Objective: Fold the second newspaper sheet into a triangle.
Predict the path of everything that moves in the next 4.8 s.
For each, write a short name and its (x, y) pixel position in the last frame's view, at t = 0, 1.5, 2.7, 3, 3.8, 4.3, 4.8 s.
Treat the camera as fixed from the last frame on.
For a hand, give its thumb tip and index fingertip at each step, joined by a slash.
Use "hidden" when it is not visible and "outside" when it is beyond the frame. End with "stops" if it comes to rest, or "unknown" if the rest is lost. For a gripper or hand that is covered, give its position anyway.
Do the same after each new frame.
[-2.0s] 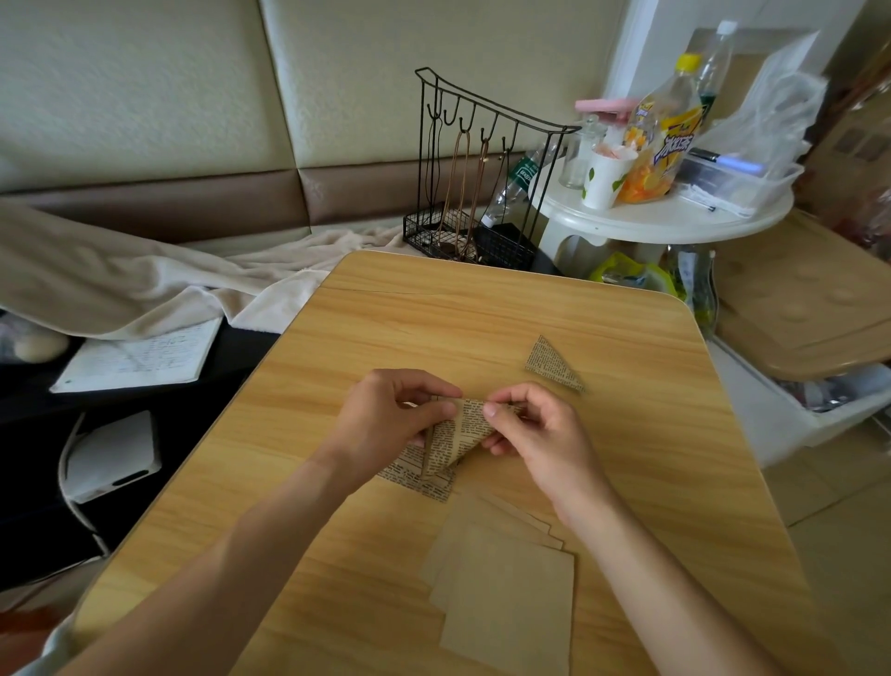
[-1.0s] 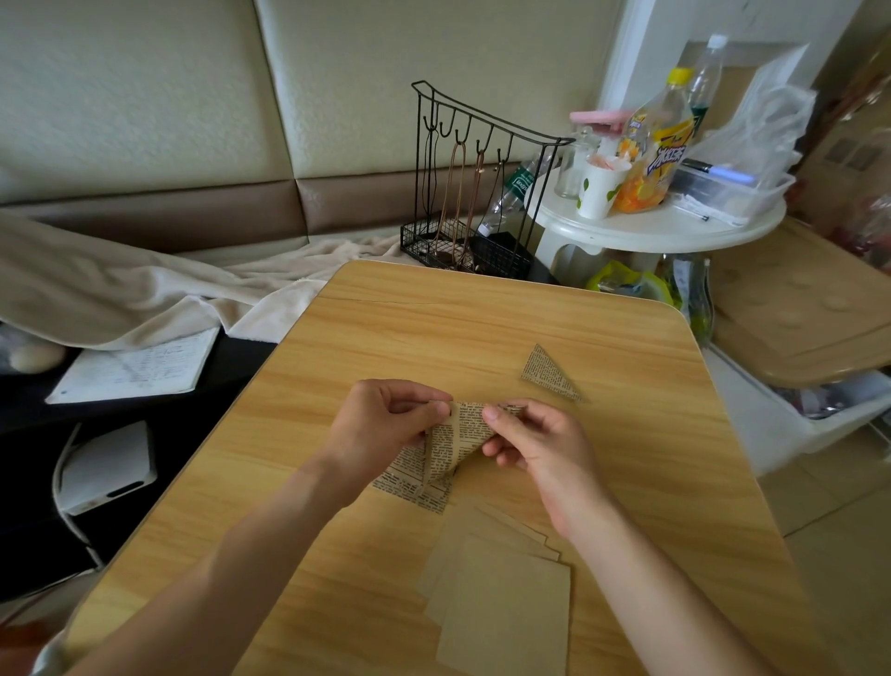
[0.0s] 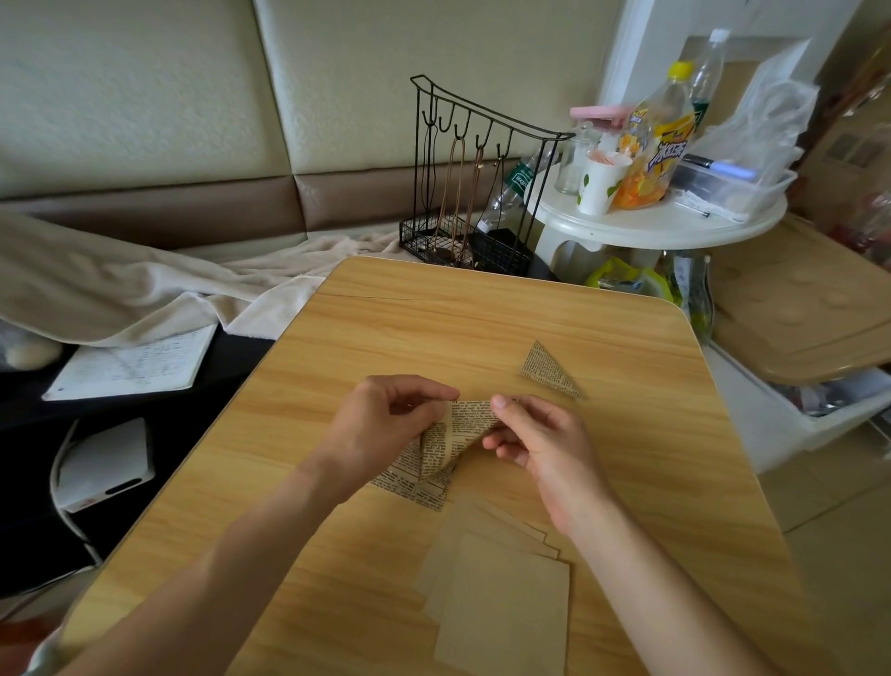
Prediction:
right hand: (491, 402)/(489, 412) (492, 404)/(490, 415) (494, 400)/(492, 413) (494, 400)/(494, 415) (477, 406)/(479, 427) (499, 394)/(497, 410) (481, 405)/(483, 429)

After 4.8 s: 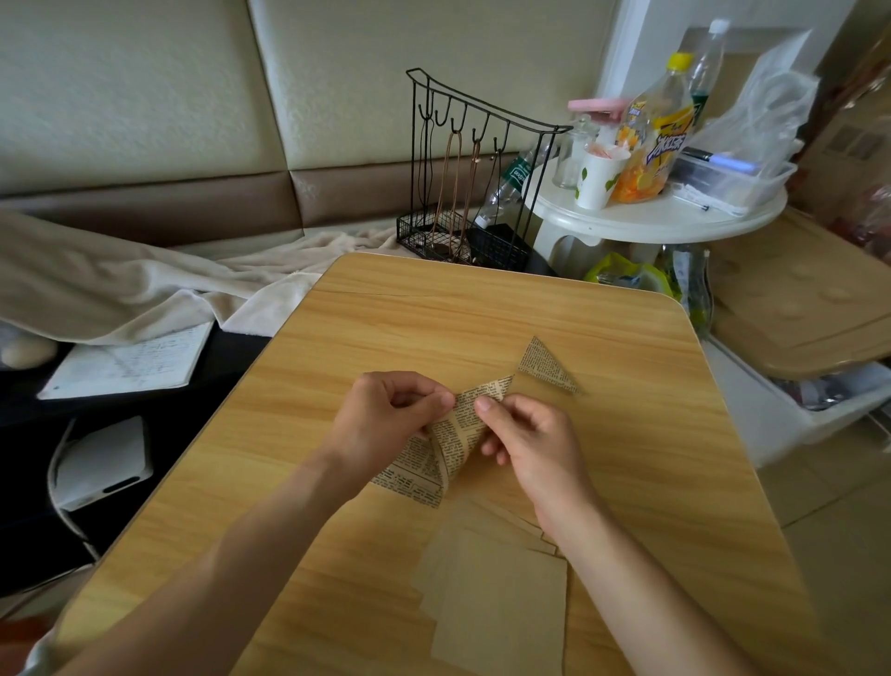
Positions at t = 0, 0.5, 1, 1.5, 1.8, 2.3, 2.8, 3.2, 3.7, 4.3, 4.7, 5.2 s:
folded newspaper-print sheet: (458, 426) (471, 429) (469, 420) (464, 409) (454, 424) (444, 423) (438, 411) (434, 407) (427, 398) (461, 478) (438, 457) (437, 455)
left hand: (449, 398)/(451, 403) (456, 411)/(455, 416) (450, 406)/(450, 410) (443, 398)/(443, 401) (445, 401)/(448, 412) (447, 390)/(441, 408) (435, 380)/(430, 400) (430, 375)/(428, 396) (423, 368)/(421, 386) (478, 436)/(464, 449) (462, 416)/(459, 421) (463, 413)/(459, 418)
right hand: (478, 401)/(480, 425) (482, 393)/(478, 410) (479, 397)/(474, 412) (476, 402)/(470, 418) (465, 413)/(463, 430) (464, 413)/(466, 439) (464, 412)/(473, 441) (464, 411)/(468, 438) (467, 414)/(469, 437) (476, 404)/(476, 416) (489, 399)/(489, 413) (479, 404)/(479, 402)

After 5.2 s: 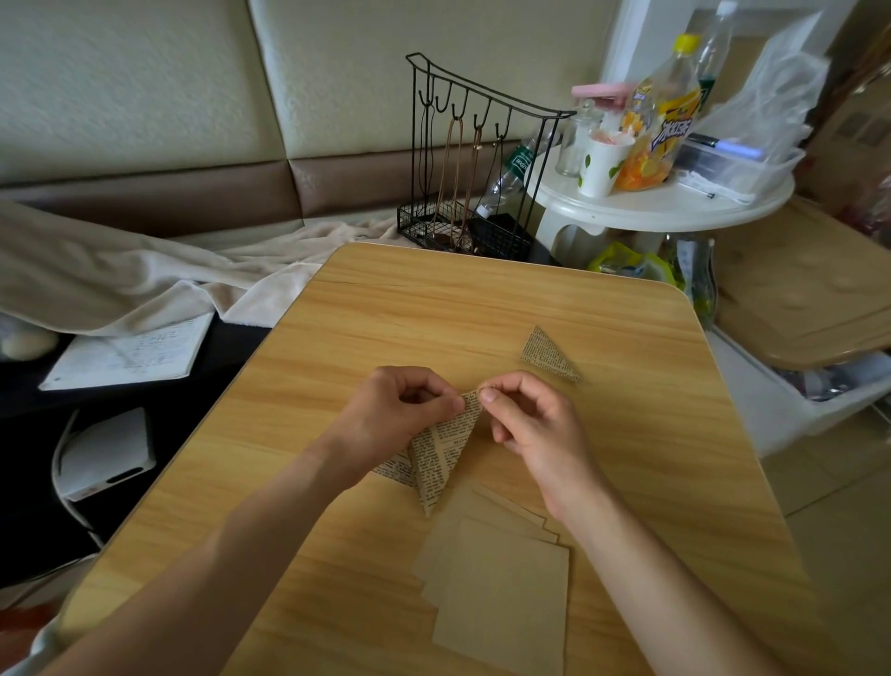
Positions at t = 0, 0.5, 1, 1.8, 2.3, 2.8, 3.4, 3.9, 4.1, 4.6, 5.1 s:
folded newspaper-print sheet: (439, 445) (429, 437) (429, 435) (434, 436) (433, 437) (443, 424) (445, 421) (446, 416) (448, 415) stops
left hand: (465, 402)/(461, 407) (460, 397)/(458, 401) (462, 396)/(458, 400) (457, 399)/(458, 401) (456, 396)/(457, 401) (448, 396)/(447, 398) (451, 394)/(448, 396) (445, 394)/(448, 389) (442, 395)/(446, 387) (446, 396)/(451, 378) (451, 401)/(452, 382)
right hand: (481, 394)/(480, 391) (480, 394)/(484, 391) (481, 392)/(478, 395) (492, 387)/(490, 409) (482, 394)/(477, 407) (497, 388)/(490, 402) (488, 393)/(488, 412) (496, 392)/(493, 394) (495, 392)/(493, 393) (495, 390)/(494, 393) (486, 387)/(486, 390)

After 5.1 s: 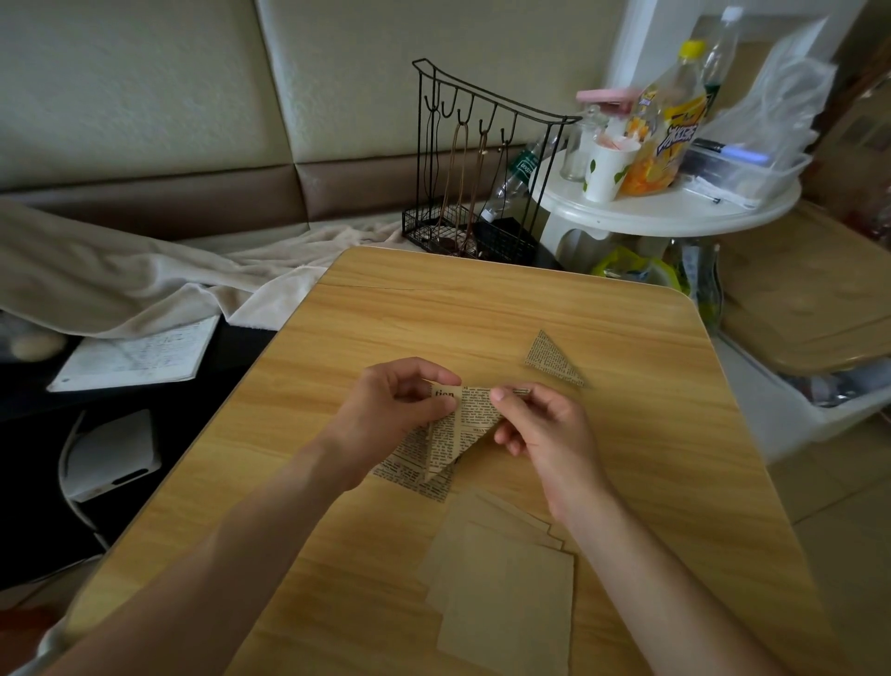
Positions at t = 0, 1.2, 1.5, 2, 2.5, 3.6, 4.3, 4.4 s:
folded newspaper-print sheet: (458, 421) (462, 425) (454, 433) (471, 421) (483, 424) (480, 412) stops
left hand: (456, 405)/(457, 387) (460, 402)/(462, 386) (459, 403)/(451, 381) (459, 405)/(441, 385) (462, 410)/(437, 386) (429, 382)/(433, 388) (454, 401)/(447, 414) (448, 394)/(444, 410)
right hand: (491, 392)/(491, 394) (485, 397)/(487, 401) (476, 408)/(476, 415) (482, 403)/(481, 408) (484, 397)/(485, 410) (492, 390)/(500, 411) stops

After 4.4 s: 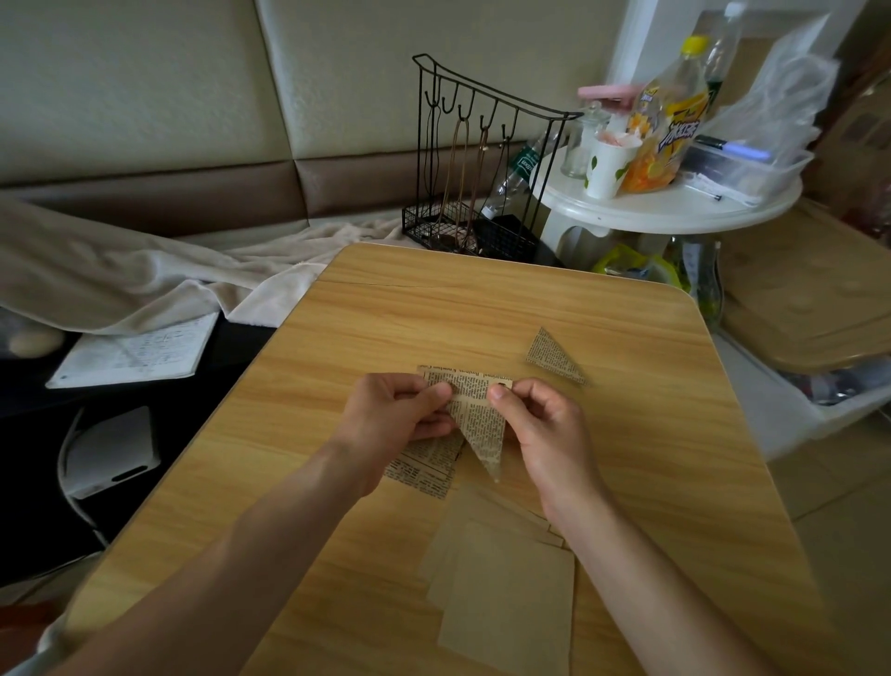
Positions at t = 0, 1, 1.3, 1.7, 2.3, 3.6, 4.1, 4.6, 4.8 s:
folded newspaper-print sheet: (476, 410) (451, 447) (455, 442) (464, 421) (455, 442) (469, 397) (465, 388) (455, 378) (451, 381)
left hand: (448, 391)/(445, 407) (465, 410)/(467, 416) (469, 407)/(470, 413) (441, 393)/(442, 403) (456, 387)/(449, 399) (445, 393)/(445, 397) (441, 387)/(444, 396) (446, 394)/(441, 389) (448, 399)/(433, 391)
right hand: (489, 387)/(496, 412) (481, 400)/(478, 408) (478, 400)/(477, 414) (497, 389)/(492, 396) (466, 411)/(465, 419) (492, 397)/(481, 401) (485, 413)/(469, 397) (490, 401)/(494, 386) (493, 399)/(501, 389)

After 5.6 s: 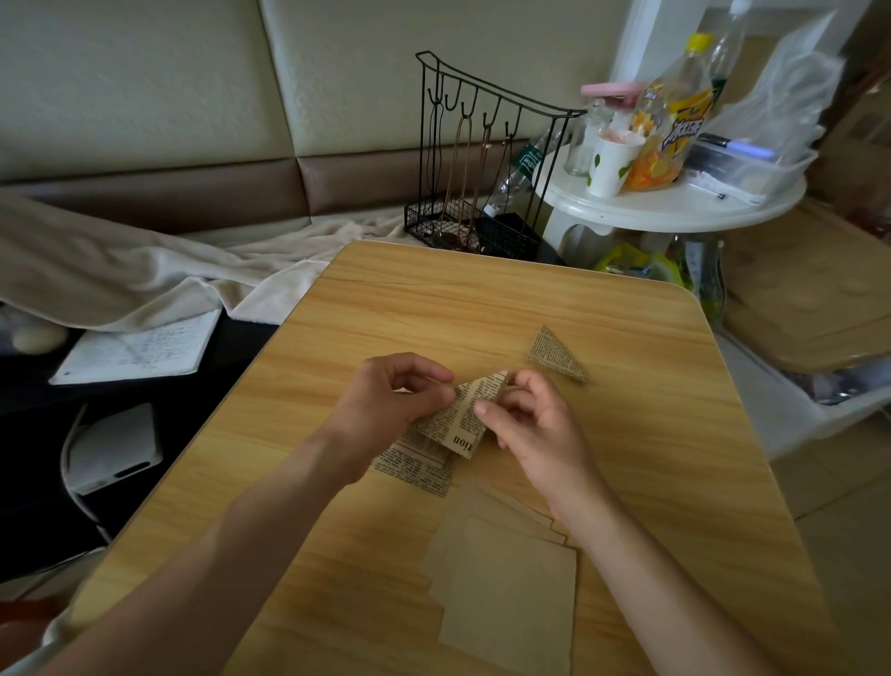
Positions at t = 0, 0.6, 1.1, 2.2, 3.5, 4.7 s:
folded newspaper-print sheet: (464, 415) (470, 456) (481, 465) (482, 473) (473, 452) (466, 449)
left hand: (454, 396)/(452, 383) (460, 406)/(453, 407) (457, 410)/(453, 409) (454, 407)/(457, 413) (464, 411)/(461, 412) (458, 399)/(460, 409)
right hand: (477, 402)/(489, 385) (469, 409)/(466, 405) (472, 411)/(469, 405) (474, 413)/(464, 402) (475, 408)/(474, 403) (475, 413)/(470, 408)

